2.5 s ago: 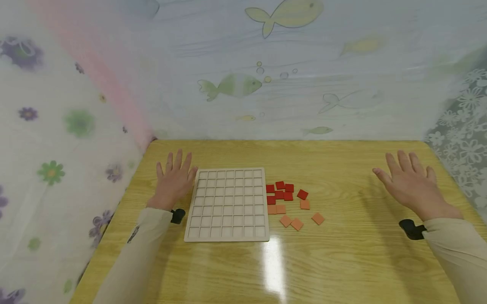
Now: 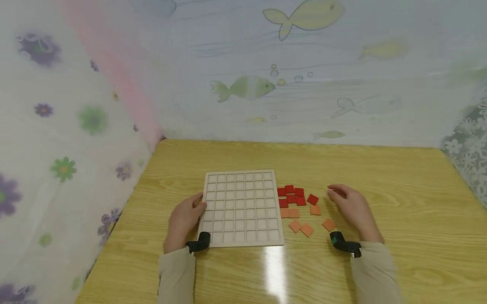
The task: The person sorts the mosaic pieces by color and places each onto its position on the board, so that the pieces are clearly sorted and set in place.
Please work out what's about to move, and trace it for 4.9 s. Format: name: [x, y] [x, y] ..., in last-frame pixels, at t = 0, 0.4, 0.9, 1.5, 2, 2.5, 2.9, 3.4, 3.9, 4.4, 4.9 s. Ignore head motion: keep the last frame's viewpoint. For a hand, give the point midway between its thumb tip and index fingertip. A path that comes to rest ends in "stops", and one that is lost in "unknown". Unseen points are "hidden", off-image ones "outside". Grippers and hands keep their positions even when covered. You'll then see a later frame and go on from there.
red square mosaic tile: [313, 199] [312, 199] [312, 199] [314, 198] [314, 199] [313, 192] [300, 189] [279, 194] [269, 195] [263, 190] [258, 187]
right hand: [326, 189] [311, 196] [310, 200] [308, 197] [311, 194] [310, 186] [297, 187] [277, 193] [268, 193] [263, 189] [257, 185]

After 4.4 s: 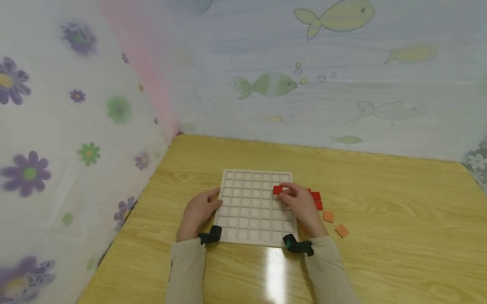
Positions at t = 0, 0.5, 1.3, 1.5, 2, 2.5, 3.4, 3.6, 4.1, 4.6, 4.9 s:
red square mosaic tile: [278, 190] [273, 186] [256, 177] [249, 177] [234, 187] [232, 190] stops
right hand: [277, 189] [272, 185] [255, 176] [248, 177] [234, 186] [232, 189] [230, 191] [230, 191] [230, 190] [229, 193] [230, 195]

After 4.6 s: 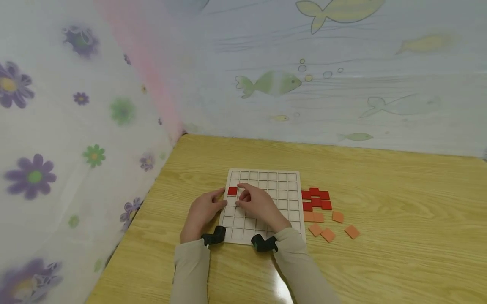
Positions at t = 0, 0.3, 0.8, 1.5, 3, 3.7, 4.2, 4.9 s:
right hand: [234, 193] [234, 195] [233, 198] [237, 197] [298, 189] [318, 189] [322, 193] [323, 193]

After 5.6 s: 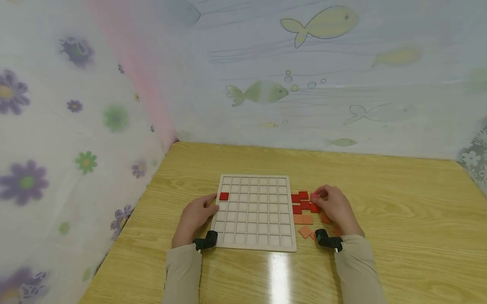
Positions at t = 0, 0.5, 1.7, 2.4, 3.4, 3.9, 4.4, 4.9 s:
red square mosaic tile: [314, 198] [315, 197] [308, 190] [291, 191] [280, 195] [272, 197] [266, 198] [260, 199]
right hand: [311, 196] [311, 196] [304, 188] [287, 190] [276, 195] [270, 197] [264, 198] [257, 198]

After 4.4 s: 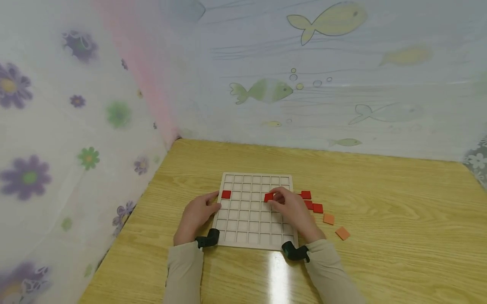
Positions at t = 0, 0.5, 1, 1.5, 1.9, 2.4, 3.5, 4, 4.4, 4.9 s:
red square mosaic tile: [269, 198] [263, 198] [254, 197] [249, 196] [243, 194] [243, 192] [238, 194] stops
right hand: [266, 198] [260, 197] [252, 195] [248, 194] [241, 193] [242, 191] [237, 194] stops

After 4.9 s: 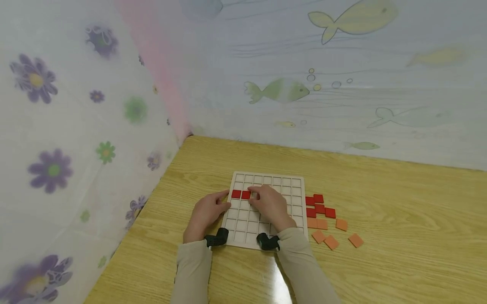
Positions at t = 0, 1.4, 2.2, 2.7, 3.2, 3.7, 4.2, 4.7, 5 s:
right hand: [246, 195] [253, 198] [276, 195] [302, 192] [317, 199] [324, 207] [324, 211] stops

